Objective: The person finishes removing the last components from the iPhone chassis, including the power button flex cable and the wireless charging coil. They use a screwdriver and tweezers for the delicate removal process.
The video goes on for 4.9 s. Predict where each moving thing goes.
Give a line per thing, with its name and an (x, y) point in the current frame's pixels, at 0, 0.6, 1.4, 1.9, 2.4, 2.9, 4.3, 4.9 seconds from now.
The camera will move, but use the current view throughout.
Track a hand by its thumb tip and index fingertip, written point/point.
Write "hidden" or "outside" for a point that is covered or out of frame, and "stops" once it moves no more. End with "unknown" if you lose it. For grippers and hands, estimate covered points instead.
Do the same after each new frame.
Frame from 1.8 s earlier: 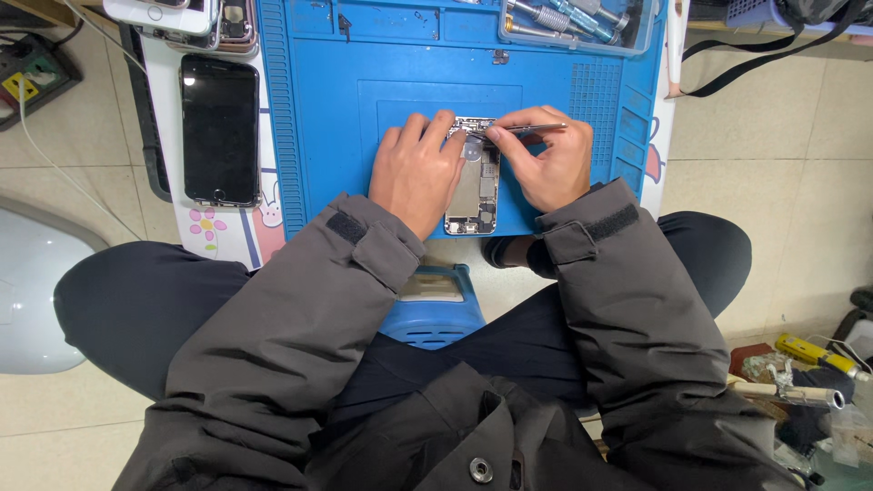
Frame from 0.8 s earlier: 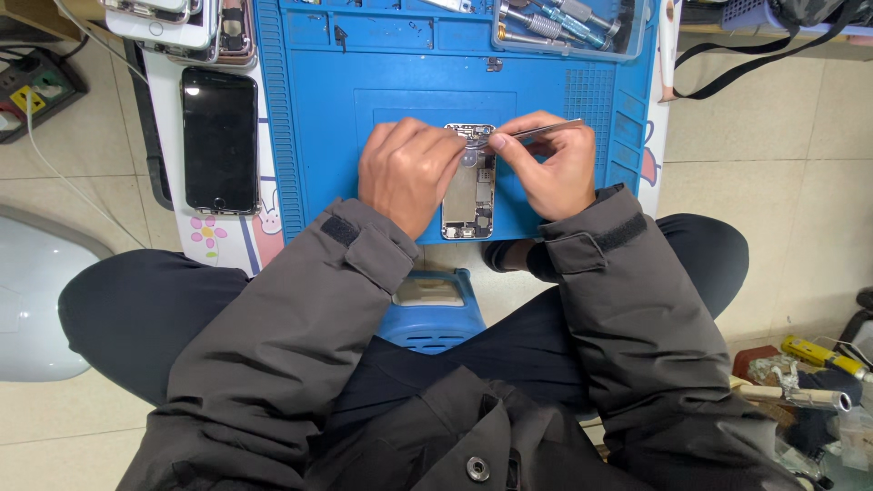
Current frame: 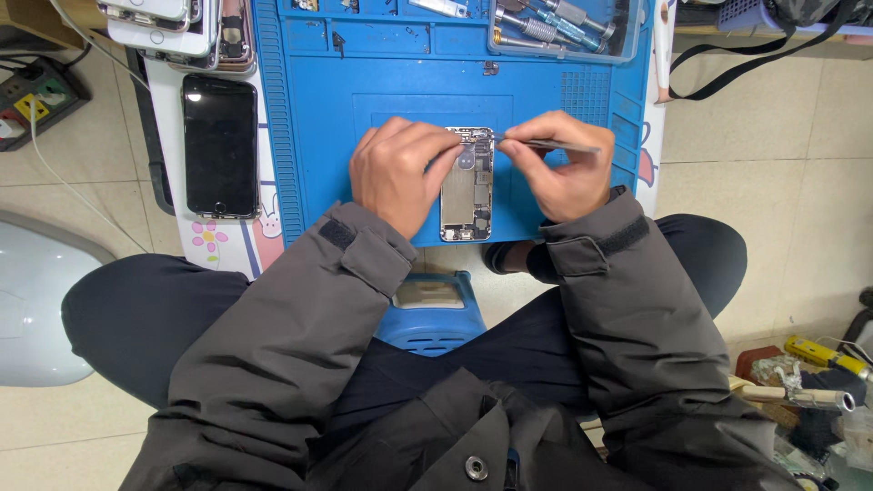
metal tweezers: (550, 143) (530, 155) (523, 155) (488, 108) (461, 99) (459, 100) (517, 137) (513, 149)
left hand: (455, 145)/(461, 143) (454, 144)/(461, 140) (452, 143)/(460, 141) (456, 175)/(448, 152) (460, 189)/(448, 148) (461, 190)/(448, 147) (463, 180)/(456, 141) (466, 179)/(458, 141)
right hand: (502, 134)/(507, 134) (493, 142)/(489, 145) (492, 143)/(488, 147) (469, 105)/(466, 101) (448, 99)/(447, 90) (445, 98)/(444, 93) (513, 154)/(510, 121) (523, 155)/(528, 111)

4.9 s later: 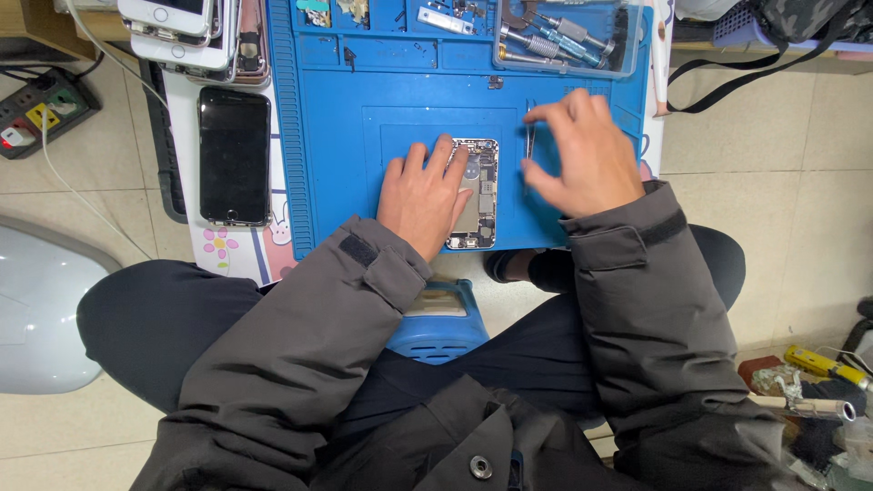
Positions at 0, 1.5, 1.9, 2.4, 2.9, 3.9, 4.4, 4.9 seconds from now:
silver precision screwdriver: (574, 31) (527, 98) (515, 108) (486, 129) (486, 128) (463, 129) stops
left hand: (470, 188)/(463, 151) (468, 195)/(461, 150) (467, 194)/(462, 151) (463, 182)/(458, 158) stops
right hand: (526, 165)/(530, 122) (507, 103)/(519, 96) (496, 110)/(503, 107) (476, 130)/(480, 122) (475, 130)/(479, 123) (459, 117)/(460, 114) (448, 129)/(456, 113) (477, 126)/(459, 113)

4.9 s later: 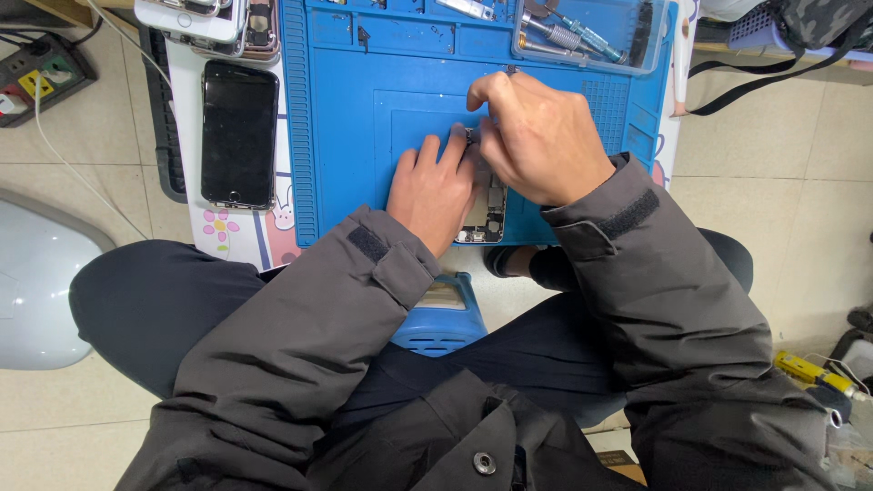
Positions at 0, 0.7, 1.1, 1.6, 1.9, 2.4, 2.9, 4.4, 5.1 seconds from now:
metal tweezers: (542, 152) (542, 152) (542, 152) (542, 152) (542, 152) (542, 152) (542, 152) (555, 137) (509, 140)
silver precision screwdriver: (482, 120) (484, 121) (483, 121) (485, 121) (490, 121) (609, 12) (598, 22) stops
right hand: (496, 119)/(479, 104) (496, 124)/(480, 106) (500, 126)/(480, 107) (495, 115)/(480, 108) (496, 111)/(482, 104) (633, 12)/outside (615, 31)/(614, 18) (539, 113)/(543, 101) (487, 132)/(482, 134)

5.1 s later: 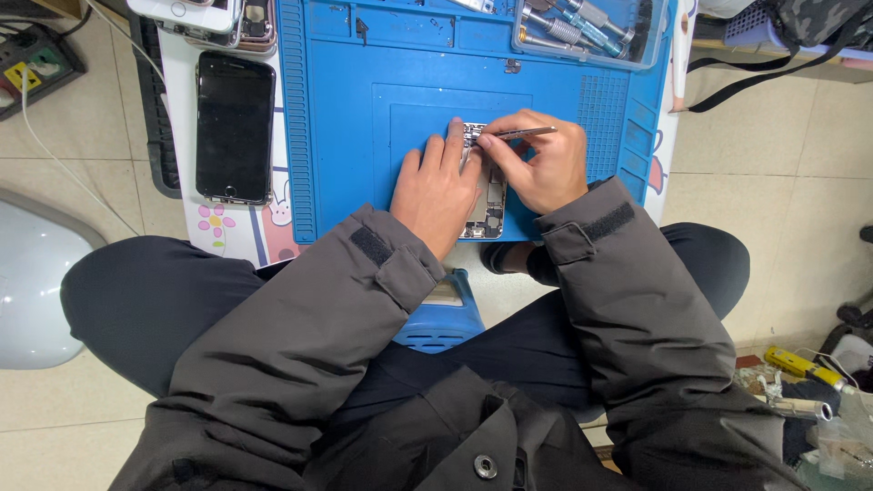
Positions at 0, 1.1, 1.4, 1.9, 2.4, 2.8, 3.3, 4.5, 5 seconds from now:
metal tweezers: (516, 134) (513, 134) (514, 133) (558, 117) (558, 121) (568, 126) (558, 148) (552, 134) (491, 97)
left hand: (477, 188)/(475, 155) (477, 188)/(475, 153) (478, 189)/(476, 153) (458, 139)/(459, 123) (471, 142)/(476, 137) (467, 131)/(473, 130) (471, 130)/(474, 129) (463, 142)/(465, 128) (468, 197)/(459, 158)
right hand: (487, 127)/(482, 129) (482, 128)/(480, 132) (483, 127)/(481, 131) (507, 118)/(502, 120) (505, 127)/(496, 129) (516, 120)/(511, 121) (502, 133)/(498, 134) (504, 127)/(503, 125) (460, 99)/(457, 92)

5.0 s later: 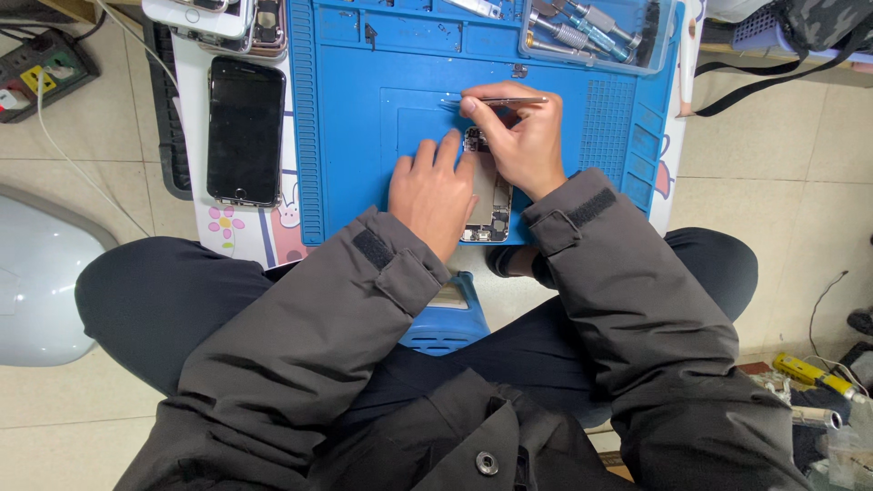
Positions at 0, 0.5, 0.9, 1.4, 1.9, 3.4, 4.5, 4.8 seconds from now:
metal tweezers: (498, 101) (482, 98) (480, 99) (537, 90) (558, 153) (522, 150) (475, 106) (476, 107)
tiny silver metal bracket: hidden hidden hidden hidden hidden (478, 142) (434, 88) (433, 88)
left hand: (474, 200)/(466, 162) (473, 197)/(465, 157) (473, 198)/(465, 156) (462, 183)/(464, 162) (475, 194)/(468, 156) (474, 195)/(467, 157) (457, 174)/(464, 161) (458, 177)/(464, 158)
right hand: (467, 103)/(464, 97) (451, 97)/(450, 90) (452, 98)/(449, 90) (501, 87)/(522, 71) (532, 146)/(532, 134) (506, 144)/(501, 136) (463, 107)/(459, 95) (462, 108)/(460, 96)

